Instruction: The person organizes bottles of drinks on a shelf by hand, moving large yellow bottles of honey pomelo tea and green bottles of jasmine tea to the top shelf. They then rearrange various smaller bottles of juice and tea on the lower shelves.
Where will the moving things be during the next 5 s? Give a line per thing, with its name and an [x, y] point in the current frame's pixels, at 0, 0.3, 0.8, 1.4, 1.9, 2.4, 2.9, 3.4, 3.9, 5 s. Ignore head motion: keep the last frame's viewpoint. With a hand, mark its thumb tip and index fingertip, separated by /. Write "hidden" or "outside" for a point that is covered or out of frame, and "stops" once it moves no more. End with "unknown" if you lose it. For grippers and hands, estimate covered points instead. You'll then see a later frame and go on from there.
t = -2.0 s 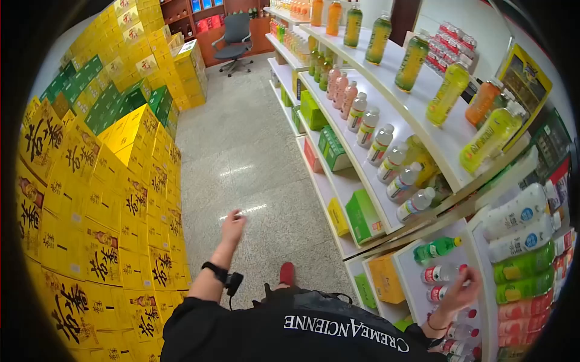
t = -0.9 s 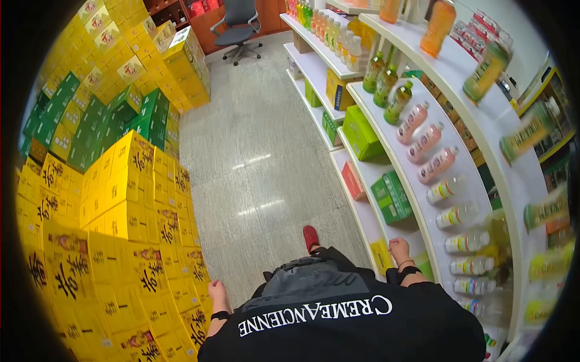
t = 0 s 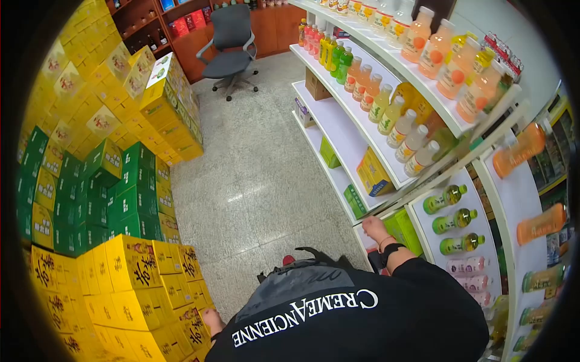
left hand: [211, 308]/[213, 307] [192, 233]/[191, 232] [187, 161]/[186, 161] [184, 108]/[184, 109] [211, 58]/[210, 59] [235, 41]/[235, 42] [278, 28]/[279, 29] [334, 20]/[336, 21] [381, 38]/[383, 41] [422, 35]/[423, 35]
right hand: [363, 224]/[362, 224] [340, 196]/[340, 198] [309, 115]/[310, 120] [273, 69]/[275, 70] [275, 38]/[276, 39] [293, 34]/[294, 36] [318, 42]/[318, 44] [339, 36]/[339, 39] [343, 35]/[343, 38] [367, 39]/[365, 40]

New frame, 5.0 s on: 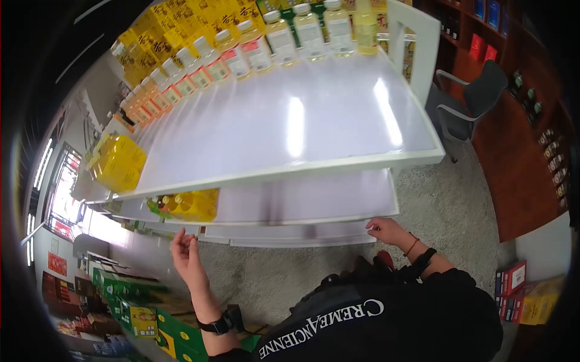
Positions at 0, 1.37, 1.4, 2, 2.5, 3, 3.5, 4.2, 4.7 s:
large yellow honey pomelo tea bottle: [114, 169] [118, 171] [119, 170] [141, 160] [385, 92] [420, 85] [417, 82] [408, 84] [413, 84]
left hand: [193, 240]/[184, 229] [122, 202]/[114, 188] [122, 202]/[114, 188] [121, 192]/[115, 181] [141, 165]/[143, 159] [148, 162]/[151, 159] [148, 163]/[151, 160] [124, 165]/[113, 158] [118, 157]/[107, 149]
right hand: [371, 232]/[370, 227] [122, 189]/[128, 160] [121, 190]/[128, 161] [143, 183]/[150, 155] [384, 125]/[403, 92] [422, 115]/[430, 86] [418, 111]/[424, 82] [420, 128]/[434, 112] [142, 178]/[147, 154]

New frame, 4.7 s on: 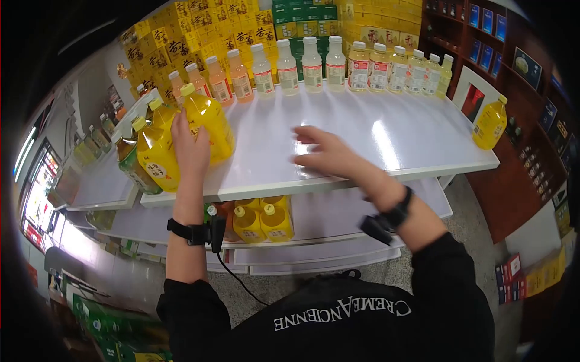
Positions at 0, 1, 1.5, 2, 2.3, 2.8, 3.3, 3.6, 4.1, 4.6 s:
large yellow honey pomelo tea bottle: [209, 127] [334, 129] [460, 127] [467, 119] [472, 118] stops
left hand: [202, 128]/[182, 110] [325, 162]/[312, 120] [463, 145]/[450, 120] [471, 132]/[456, 111] [474, 129]/[462, 112] [477, 131]/[462, 111] [472, 140]/[455, 117] stops
right hand: [294, 160]/[295, 131] [353, 161]/[342, 125] [472, 152]/[470, 124] [497, 136]/[494, 127] [497, 134]/[493, 124] [496, 134]/[491, 124] unknown

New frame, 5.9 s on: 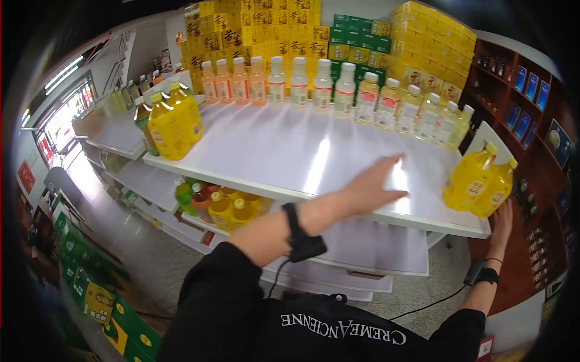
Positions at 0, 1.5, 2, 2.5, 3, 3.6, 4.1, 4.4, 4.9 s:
large yellow honey pomelo tea bottle: [169, 131] [210, 128] [365, 154] [428, 172] [428, 168] [432, 171] stops
large yellow honey pomelo tea bottle: [188, 114] [183, 116] [189, 119] [186, 119] [212, 125] [350, 147] [366, 151] [357, 147] [360, 148]
left hand: [404, 198]/[399, 155] [173, 124]/[163, 103] [184, 110]/[173, 94] [185, 112]/[179, 92] [214, 115]/[207, 100] [376, 149]/[368, 120] [384, 171]/[380, 134] [358, 189]/[352, 152] [361, 186]/[353, 154]
right hand: [506, 207]/[507, 198] [208, 148]/[229, 133] [357, 180]/[385, 161] [421, 194]/[439, 178] [423, 192]/[437, 172] [458, 207]/[489, 207] [451, 203]/[485, 201] [451, 202]/[485, 201] [482, 210]/[507, 213]

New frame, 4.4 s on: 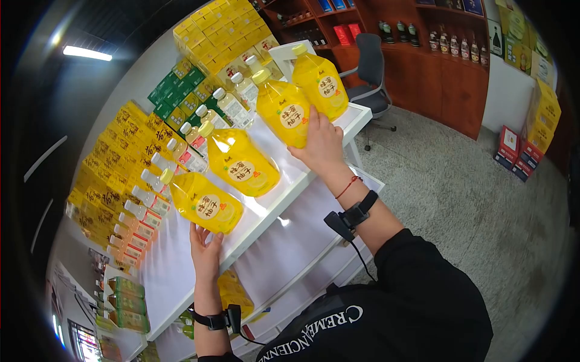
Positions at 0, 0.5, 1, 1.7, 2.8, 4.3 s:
large yellow honey pomelo tea bottle: [241, 162] [241, 162] [241, 162] [241, 161] [250, 145] [250, 146]
large yellow honey pomelo tea bottle: [206, 202] [206, 201] [205, 202] [207, 201] [205, 201] [219, 185]
left hand: [220, 236]/[196, 218] [217, 234]/[198, 219] [218, 234]/[199, 218] [222, 236]/[200, 217] [220, 236]/[201, 218] [234, 206]/[220, 193]
right hand: [292, 148]/[315, 108] [326, 113]/[349, 82] [322, 117]/[345, 80] [249, 201]/[269, 152] [255, 181]/[278, 138] [257, 182]/[278, 139]

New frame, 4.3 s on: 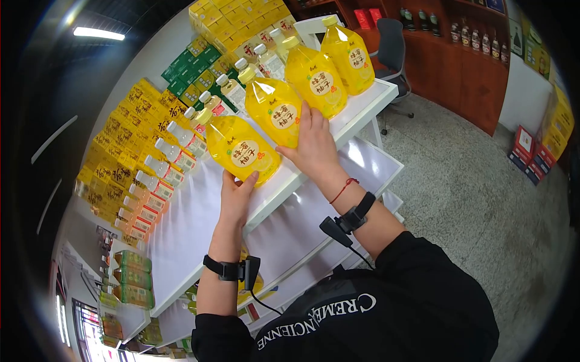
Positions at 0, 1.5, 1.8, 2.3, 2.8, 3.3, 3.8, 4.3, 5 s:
large green jasmine tea bottle: [134, 296] [134, 296] [134, 296] [134, 296] [134, 296] [136, 294] [137, 293] [138, 291] [157, 258]
left hand: [256, 172]/[241, 159] [255, 174]/[239, 160] [254, 174]/[236, 159] [255, 174]/[237, 159] [199, 230]/[179, 213] [137, 302]/[128, 305] [141, 305]/[136, 297] [143, 303]/[137, 292] [133, 287]/[118, 292]
right hand: [282, 148]/[308, 104] [294, 148]/[307, 106] [307, 152]/[305, 133] [310, 158]/[302, 153] [313, 152]/[304, 149] [199, 261]/[189, 262] [176, 287]/[169, 281] [157, 307]/[143, 285] [163, 277]/[157, 254]

